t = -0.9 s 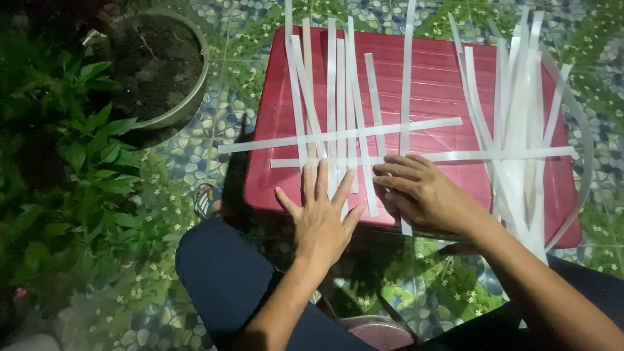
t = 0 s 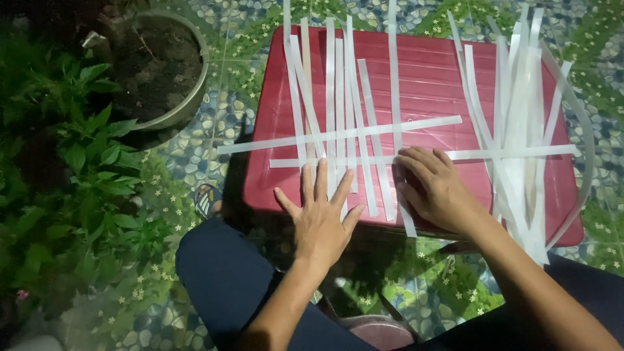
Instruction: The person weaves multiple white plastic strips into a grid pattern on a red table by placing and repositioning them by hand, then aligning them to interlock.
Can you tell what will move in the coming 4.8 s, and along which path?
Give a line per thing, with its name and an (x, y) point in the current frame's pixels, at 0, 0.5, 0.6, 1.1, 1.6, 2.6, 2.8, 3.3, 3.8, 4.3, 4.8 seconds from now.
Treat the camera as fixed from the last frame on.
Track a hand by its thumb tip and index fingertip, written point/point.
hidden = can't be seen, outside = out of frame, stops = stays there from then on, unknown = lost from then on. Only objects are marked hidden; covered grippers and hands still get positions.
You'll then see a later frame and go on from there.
medium white plastic strip: (339, 135) (339, 135) (340, 135) (340, 140) (341, 144) (342, 151) (343, 151) (348, 151) stops
long translucent plastic strip: (396, 112) (377, 114) (377, 113) (374, 111) (374, 111) (386, 118) stops
left hand: (362, 205)/(351, 173) (362, 206)/(350, 173) (362, 206)/(350, 173) (362, 206)/(349, 176) (362, 207)/(350, 176) (361, 208)/(347, 189) (362, 208)/(344, 199) (362, 206)/(346, 198) stops
right hand: (400, 188)/(396, 160) (393, 176)/(383, 145) (380, 167)/(370, 139) (361, 158)/(348, 137) (356, 169)/(352, 138) (344, 149)/(343, 147) (322, 157)/(314, 146) (334, 155)/(325, 144) (329, 152)/(322, 141) (329, 153)/(316, 143) (329, 150)/(316, 138)

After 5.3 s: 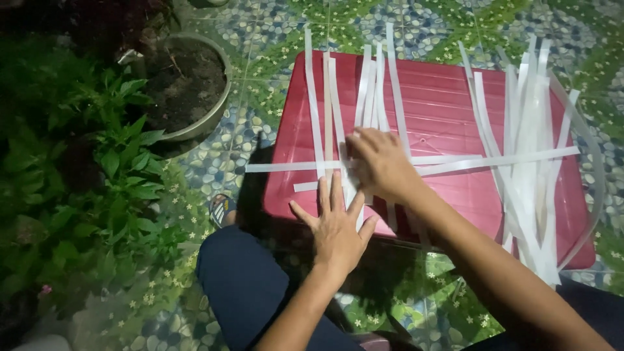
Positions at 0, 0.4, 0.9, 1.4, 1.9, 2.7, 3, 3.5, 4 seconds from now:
left hand: (376, 216)/(362, 196) (376, 216)/(368, 187) (376, 215)/(370, 187) (376, 214)/(370, 187) (376, 215)/(371, 186) (377, 214)/(370, 186) (377, 213)/(370, 187) (376, 214)/(369, 186) (379, 214)/(364, 181)
right hand: (359, 169)/(350, 138) (421, 178)/(416, 160) (400, 177)/(393, 156) (389, 167)/(386, 147) (391, 168)/(393, 145) (417, 179)/(413, 172) (415, 183)/(412, 175) (407, 168)/(400, 158) (374, 171)/(370, 150)

